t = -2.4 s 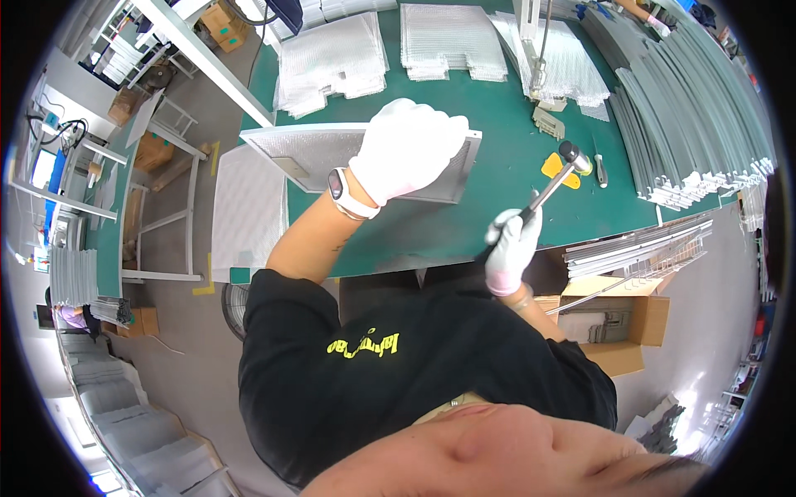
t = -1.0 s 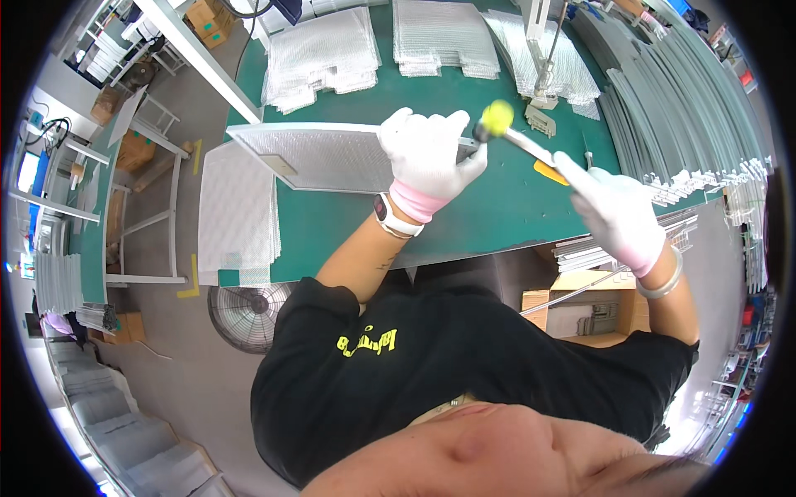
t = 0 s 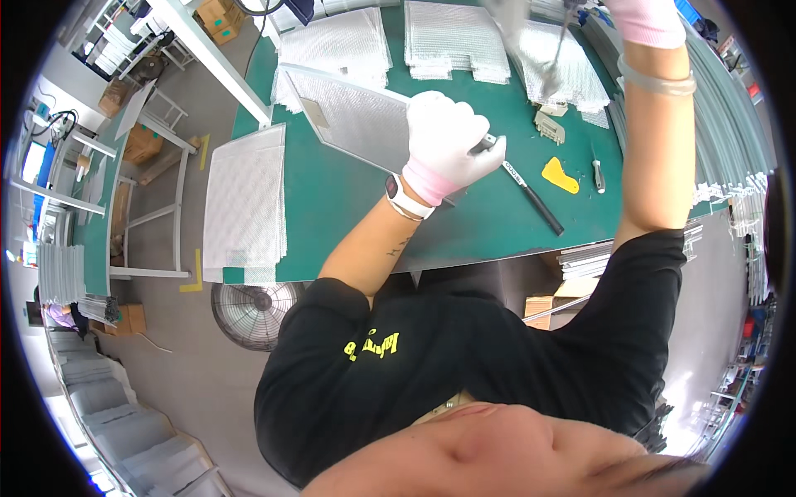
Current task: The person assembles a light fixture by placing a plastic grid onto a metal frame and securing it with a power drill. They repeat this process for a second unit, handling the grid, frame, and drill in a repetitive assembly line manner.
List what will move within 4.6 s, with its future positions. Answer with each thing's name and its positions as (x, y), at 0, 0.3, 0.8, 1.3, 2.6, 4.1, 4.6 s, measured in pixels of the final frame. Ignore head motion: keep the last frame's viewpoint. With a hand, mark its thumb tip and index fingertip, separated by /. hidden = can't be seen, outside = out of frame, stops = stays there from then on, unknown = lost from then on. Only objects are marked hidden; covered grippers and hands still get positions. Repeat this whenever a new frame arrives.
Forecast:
framed metal mesh panel: (377, 127) (374, 129) (356, 127) (351, 138) (375, 231) (492, 288) (491, 281)
orange power drill with gray screw feeder: (547, 25) (543, 24) (508, 48) (466, 58) (518, 46) (546, 90) (541, 99)
left hand: (492, 141)/(480, 139) (494, 138)/(482, 140) (490, 148)/(493, 136) (488, 160)/(479, 145) (339, 230)/(329, 208) (471, 277)/(480, 247) (460, 284)/(466, 251)

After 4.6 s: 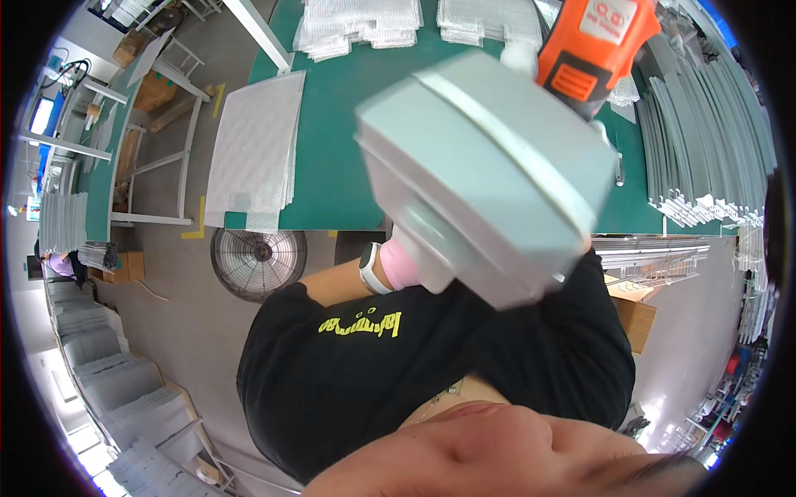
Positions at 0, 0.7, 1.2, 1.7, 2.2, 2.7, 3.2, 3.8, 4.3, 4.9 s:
orange power drill with gray screw feeder: (578, 75) outside stops
notched mesh sheet: (256, 149) (256, 149) (255, 147) (257, 140) (407, 155) (405, 143) stops
notched mesh sheet: (356, 9) (356, 9) (356, 9) (356, 9) (356, 9) (362, 4) (366, 4) (360, 3) outside (412, 133)
left hand: (468, 252)/(479, 219) (498, 218)/(507, 201) (280, 215)/(246, 201) (224, 194)/(207, 184) (432, 247)/(431, 212) (343, 30)/(309, 19) (339, 27)/(315, 22) outside (292, 26)/(297, 13) (365, 184)/(342, 163)
right hand: (592, 133)/(484, 65) (539, 260)/(516, 193) unknown

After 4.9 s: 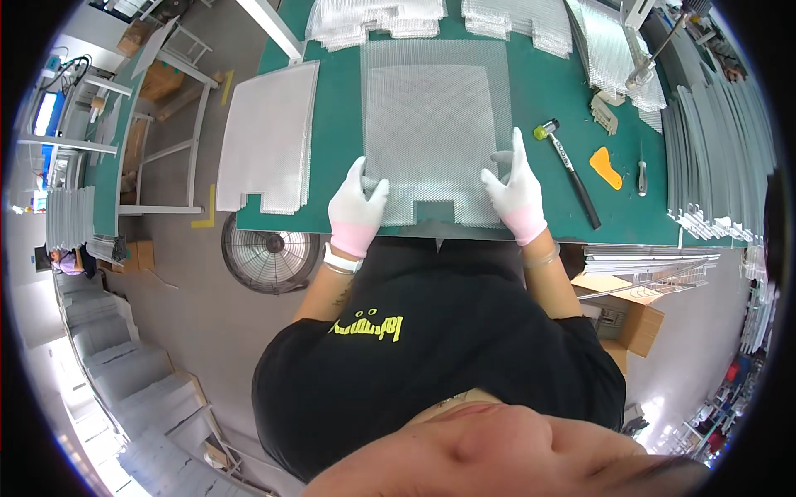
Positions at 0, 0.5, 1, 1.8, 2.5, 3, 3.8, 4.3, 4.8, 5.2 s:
notched mesh sheet: (512, 17) (512, 17) (512, 17) outside outside outside (461, 100) (443, 130) stops
left hand: (385, 184)/(361, 160) (381, 181)/(360, 156) (385, 184)/(361, 160) (404, 145)/(389, 116) outside outside (402, 134)/(383, 91) (405, 183)/(392, 152) stops
right hand: (485, 174)/(520, 131) (474, 172)/(496, 133) (474, 174)/(491, 142) (543, 28)/(556, 20) (559, 6)/outside (551, 13)/(565, 17) (528, 148)/(533, 110) (486, 186)/(502, 156) stops

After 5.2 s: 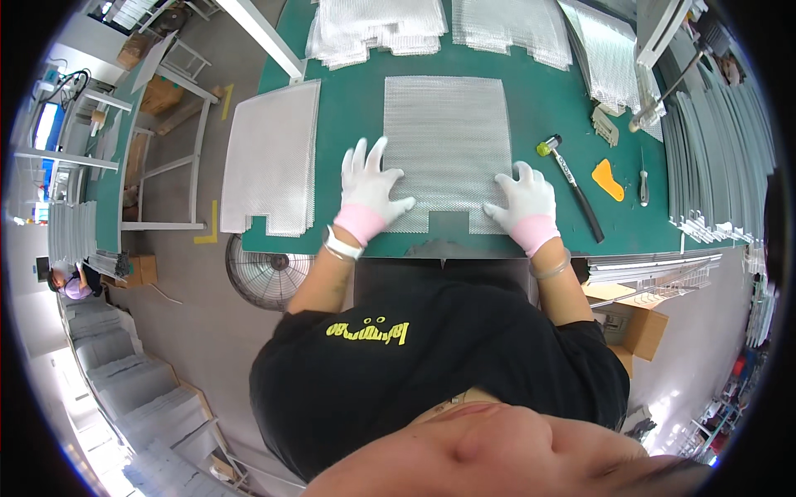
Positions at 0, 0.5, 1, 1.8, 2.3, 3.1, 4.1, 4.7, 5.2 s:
notched mesh sheet: (377, 25) (378, 9) (383, 8) (453, 146) (449, 152) (447, 154) (452, 151) (452, 151) hidden
notched mesh sheet: (604, 56) (604, 56) (604, 56) (604, 56) (604, 56) (604, 56) (604, 55) (462, 72) (447, 144)
left hand: (409, 200)/(400, 173) (364, 35)/(335, 37) outside (377, 192)/(373, 165) (401, 201)/(375, 171) (403, 197)/(378, 165) (498, 165)/(510, 164) (478, 143)/(474, 108) (418, 195)/(389, 154)
right hand: (493, 207)/(503, 177) (491, 208)/(501, 179) (491, 205)/(502, 177) (518, 185)/(546, 142) (499, 196)/(536, 153) (491, 191)/(507, 161) (612, 103)/(614, 88) (508, 198)/(511, 165) (505, 200)/(525, 158)

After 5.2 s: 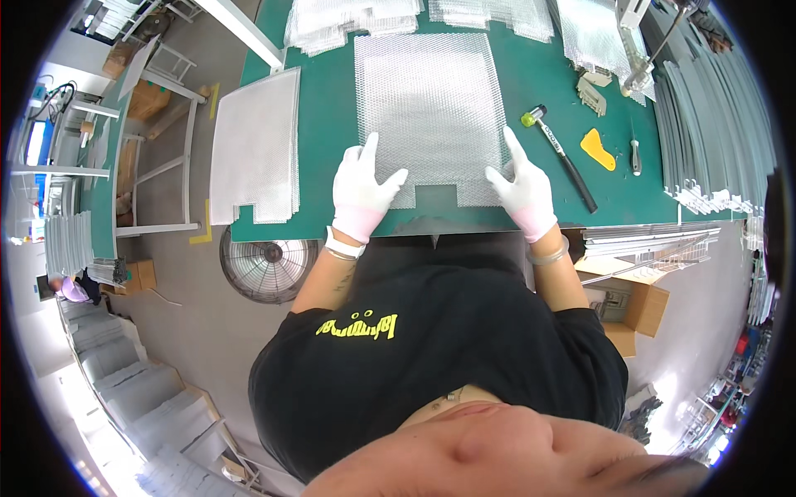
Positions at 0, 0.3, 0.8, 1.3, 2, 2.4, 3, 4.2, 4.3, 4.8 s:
notched mesh sheet: (429, 121) (430, 126) (429, 127) (432, 144) (434, 158) (434, 159) (434, 159) (435, 158) (439, 163) (448, 187)
gray plastic latch: hidden hidden hidden (590, 92) (445, 266) (442, 244) (443, 249) (443, 243) (458, 241) (487, 255)
left hand: (402, 172)/(370, 134) (402, 176)/(374, 140) (403, 176)/(377, 143) (402, 196)/(392, 154) (409, 229)/(420, 231) (410, 228)/(423, 228) (410, 230)/(422, 230) (451, 216)/(459, 192) (465, 206)/(477, 170) (481, 236)/(491, 198)
right hand: (491, 172)/(509, 129) (485, 176)/(500, 139) (482, 177)/(494, 149) (591, 102)/(589, 97) (450, 262)/(440, 254) (447, 242)/(436, 239) (446, 243)/(435, 242) (449, 235)/(434, 240) (467, 234)/(451, 235) (492, 235)/(486, 231)

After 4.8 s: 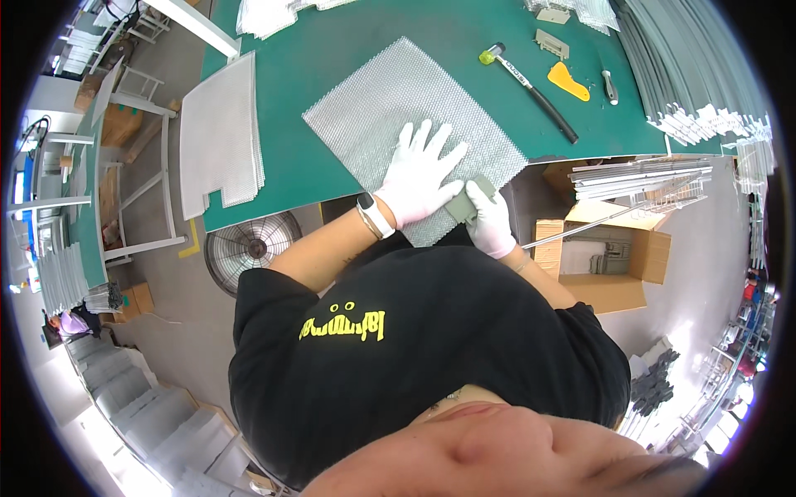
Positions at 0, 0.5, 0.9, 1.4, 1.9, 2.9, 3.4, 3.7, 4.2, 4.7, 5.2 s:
notched mesh sheet: (414, 137) (414, 137) (415, 137) (415, 137) (409, 87) (400, 86) (400, 86) (400, 86) (420, 97) stops
gray plastic latch: (468, 200) (464, 202) (464, 203) (464, 202) (425, 141) (425, 141) (425, 141) (425, 141) (428, 159) stops
bendable aluminum frame strip: hidden hidden hidden hidden hidden (471, 170) (480, 266) (476, 258) (486, 230) (499, 237) (490, 238)
right hand: (472, 184)/(465, 181) (480, 178)/(465, 186) (472, 181)/(464, 182) (472, 184)/(463, 186) (540, 190)/(546, 187) (620, 174)/(614, 166) (619, 50)/(605, 55) (476, 63)/(465, 81) (493, 146)/(494, 131) (503, 141)/(506, 129) (500, 148)/(502, 134)

